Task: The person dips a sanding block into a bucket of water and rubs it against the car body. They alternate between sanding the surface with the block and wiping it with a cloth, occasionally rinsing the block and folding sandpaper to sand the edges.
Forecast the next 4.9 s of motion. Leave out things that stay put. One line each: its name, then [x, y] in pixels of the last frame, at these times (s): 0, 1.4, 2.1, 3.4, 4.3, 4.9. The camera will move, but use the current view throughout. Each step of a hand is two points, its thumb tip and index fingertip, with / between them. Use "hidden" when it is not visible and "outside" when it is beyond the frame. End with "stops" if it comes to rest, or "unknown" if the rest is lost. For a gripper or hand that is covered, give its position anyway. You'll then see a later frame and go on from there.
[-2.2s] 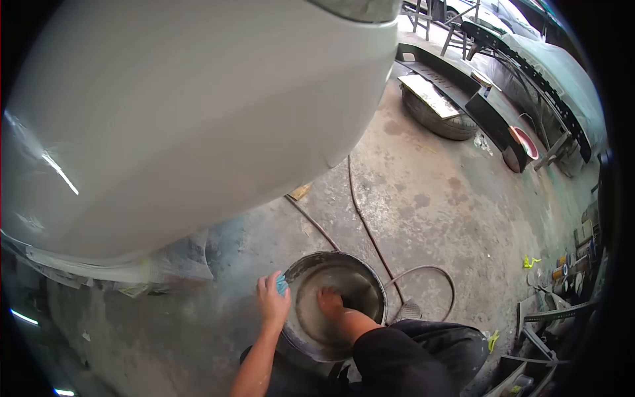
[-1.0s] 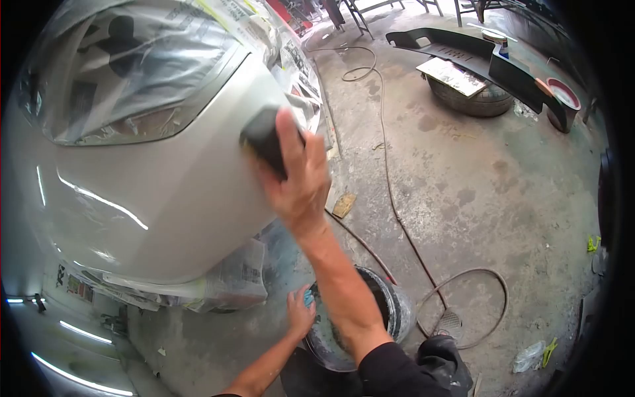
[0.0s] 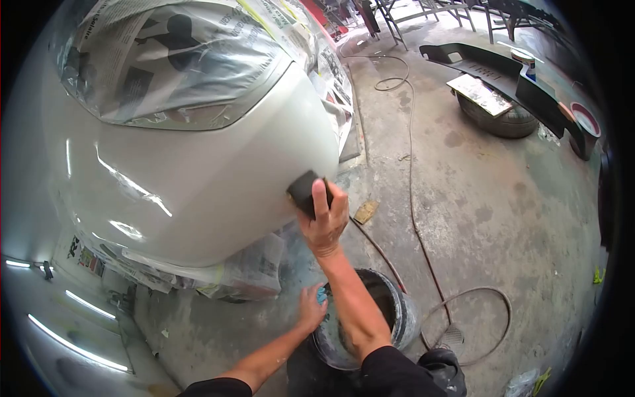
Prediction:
black sanding block: [308, 194] [305, 133] [294, 214] [348, 184] [316, 214] [342, 182]
sandpaper sheet: [306, 192] [304, 130] [292, 212] [346, 183] [314, 214] [335, 189]
right hand: [292, 196]/[313, 176] [296, 152]/[318, 110] [281, 216]/[311, 205] [334, 182]/[369, 172] [307, 207]/[344, 200] [330, 180]/[371, 173]

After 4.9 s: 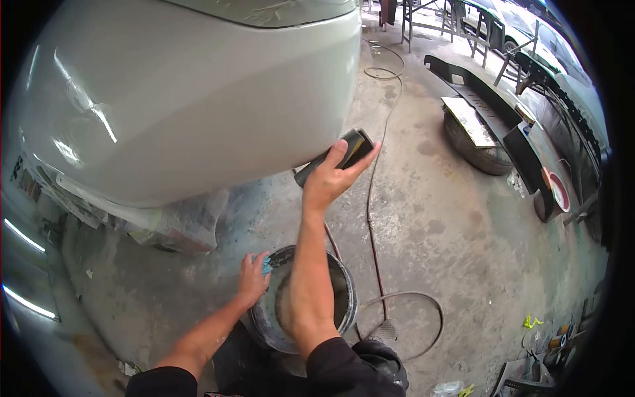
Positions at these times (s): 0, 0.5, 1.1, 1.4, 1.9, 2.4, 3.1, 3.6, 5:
black sanding block: [342, 154] [325, 154] [337, 108] [321, 165] [317, 198] [305, 175] [313, 132] [251, 160] [355, 56]
sandpaper sheet: [332, 159] [325, 152] [337, 106] [321, 162] [317, 194] [304, 173] [313, 129] [250, 157] [351, 59]
right hand: [333, 147]/[375, 155] [299, 150]/[358, 145] [311, 106]/[388, 88] [297, 159]/[353, 154] [292, 192]/[343, 187] [287, 168]/[325, 156] [292, 131]/[349, 115] [251, 147]/[295, 133] [321, 39]/[411, 41]

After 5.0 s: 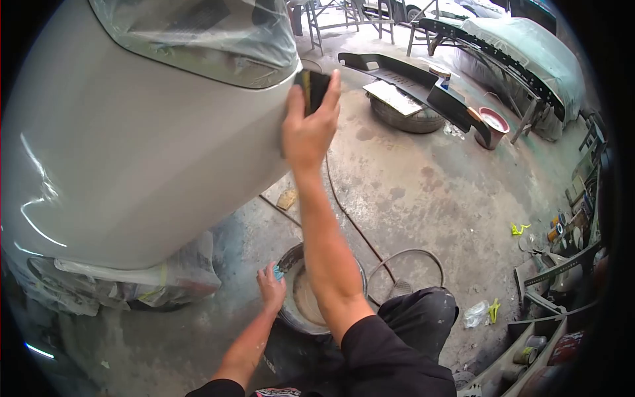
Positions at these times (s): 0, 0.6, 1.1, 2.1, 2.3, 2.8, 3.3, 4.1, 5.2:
black sanding block: [313, 92] [237, 158] [247, 167] [306, 109] [297, 164] [317, 93] [306, 102] stops
sandpaper sheet: [311, 94] [236, 156] [245, 165] [305, 108] [296, 162] [314, 95] [305, 100] stops
right hand: [293, 87]/[340, 73] [225, 168]/[254, 140] [239, 172]/[267, 147] [287, 117]/[329, 87] [281, 167]/[316, 147] [301, 91]/[336, 72] [286, 101]/[331, 79] [287, 106]/[333, 77] [284, 113]/[332, 80]

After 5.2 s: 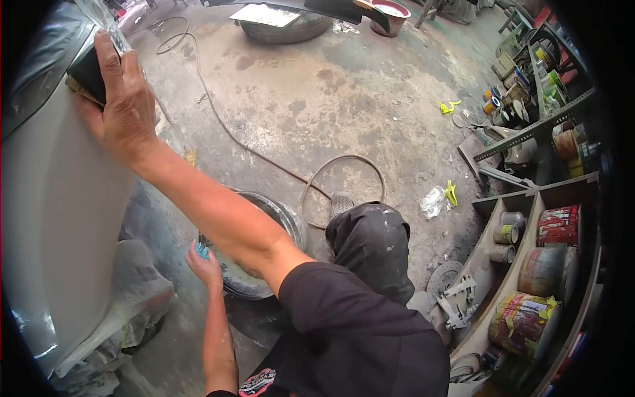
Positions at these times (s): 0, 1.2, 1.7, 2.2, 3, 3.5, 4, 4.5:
black sanding block: [91, 75] [105, 61] [63, 119] [60, 216] [102, 169] [115, 139] [92, 60] [127, 130]
sandpaper sheet: [89, 73] [102, 66] [62, 118] [58, 215] [100, 168] [114, 137] [91, 58] [126, 128]
right hand: [83, 104]/[108, 33] [81, 72]/[123, 24] [57, 135]/[71, 74] [65, 204]/[42, 191] [103, 180]/[101, 146] [107, 148]/[118, 103] [82, 86]/[105, 17] [119, 144]/[134, 96]

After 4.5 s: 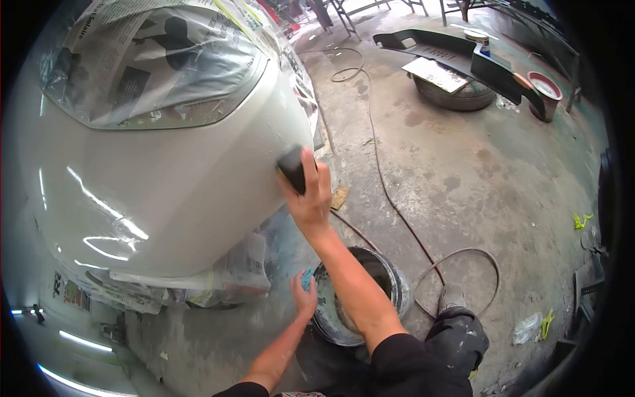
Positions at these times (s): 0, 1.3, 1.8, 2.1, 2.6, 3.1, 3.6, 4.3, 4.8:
black sanding block: [293, 170] [352, 217] [285, 192] [278, 122] [297, 99] [324, 207] [330, 217] [301, 131] [288, 65]
sandpaper sheet: [292, 168] [347, 229] [283, 190] [276, 120] [294, 107] [317, 227] [324, 234] [300, 128] [286, 63]
blue cloth: [307, 280] [336, 245] [185, 190] [171, 202] [174, 199] [171, 207] [160, 194] [155, 182] [155, 183]
left hand: [313, 278]/[304, 271] [337, 252]/[348, 225] [191, 195]/[200, 184] [179, 205]/[184, 199] [178, 203]/[181, 195] [174, 208]/[171, 199] [166, 195]/[162, 184] [165, 183]/[155, 166] [168, 185]/[158, 168]
right hand: [282, 175]/[306, 146] [352, 208]/[360, 205] [288, 199]/[296, 181] [271, 136]/[294, 95] [278, 100]/[313, 71] [312, 206]/[340, 184] [330, 203]/[331, 192] [285, 144]/[313, 101] [279, 72]/[284, 39]

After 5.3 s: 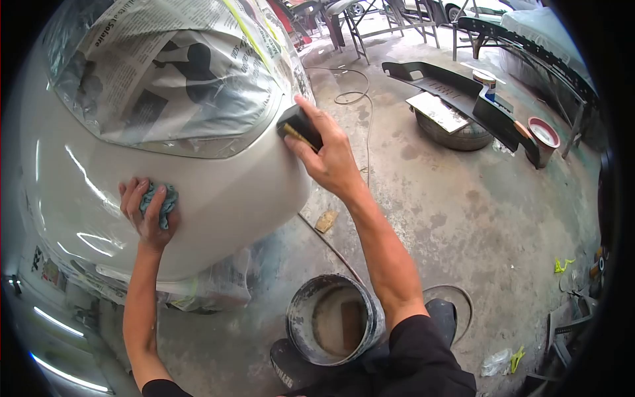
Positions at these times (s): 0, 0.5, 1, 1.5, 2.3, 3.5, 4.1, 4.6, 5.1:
black sanding block: [299, 129] [288, 233] [325, 300] [326, 303] [326, 317] [334, 333] stops
sandpaper sheet: [298, 127] [292, 227] [329, 299] [332, 302] [335, 311] [339, 293] [330, 297] [326, 292] [334, 296]
blue cloth: [159, 202] [160, 204] [289, 285] hidden hidden [325, 327] [327, 320] [323, 324] [322, 327]
left hand: [171, 202]/[164, 188] [165, 202]/[162, 189] [289, 283]/[287, 273] [330, 300]/[336, 306] [328, 311]/[327, 309] [324, 310]/[308, 286] [320, 302]/[325, 298] [319, 304]/[328, 309] [320, 309]/[329, 313]
right hand: [291, 130]/[301, 93] [284, 241]/[296, 202] [329, 302]/[331, 279] [332, 290]/[337, 269] [325, 295]/[337, 286] [342, 282]/[343, 275] [344, 285]/[339, 283] [337, 301]/[343, 284] [345, 296]/[343, 303]

